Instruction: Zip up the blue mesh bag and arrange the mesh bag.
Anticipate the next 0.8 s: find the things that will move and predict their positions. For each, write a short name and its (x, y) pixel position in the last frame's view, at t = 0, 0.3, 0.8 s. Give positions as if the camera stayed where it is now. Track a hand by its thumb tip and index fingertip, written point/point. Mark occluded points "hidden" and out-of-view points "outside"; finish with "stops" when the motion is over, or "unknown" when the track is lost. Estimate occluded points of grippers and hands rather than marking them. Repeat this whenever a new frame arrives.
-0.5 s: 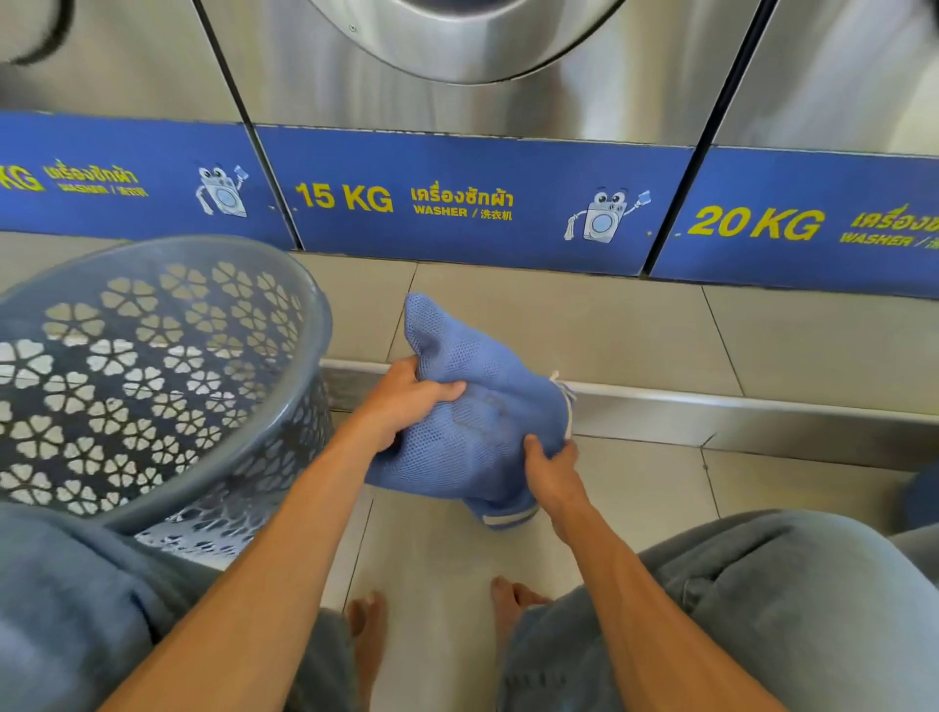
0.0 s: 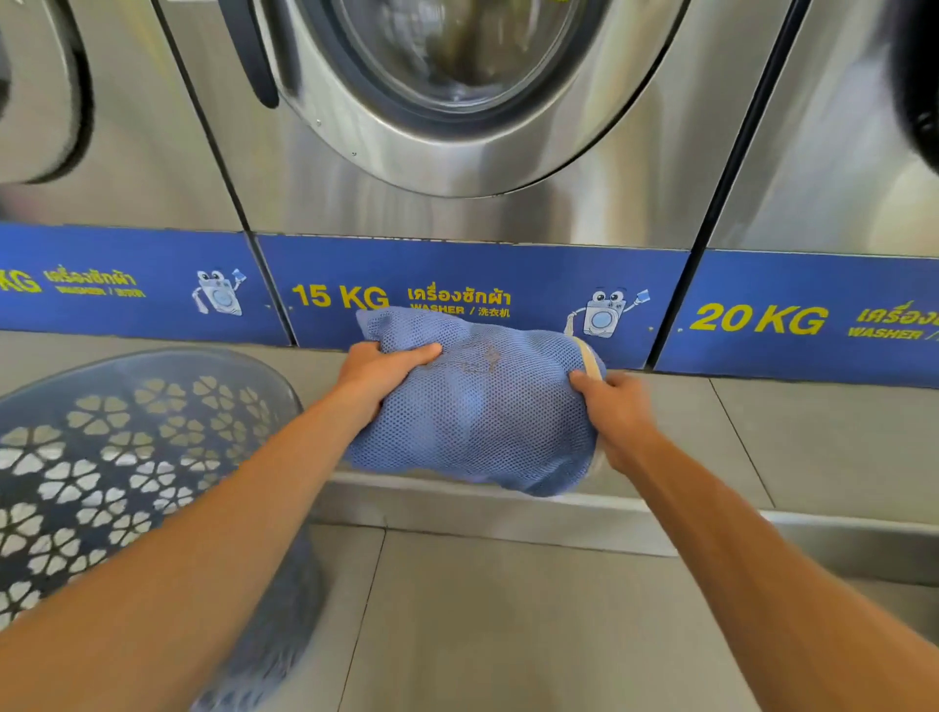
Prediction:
blue mesh laundry bag: (477, 405) (503, 390) (508, 390)
left hand: (445, 341)/(414, 349) (455, 345)/(431, 328) (487, 424)/(492, 360)
right hand: (574, 367)/(579, 383) (582, 358)/(594, 350) (532, 409)/(546, 368)

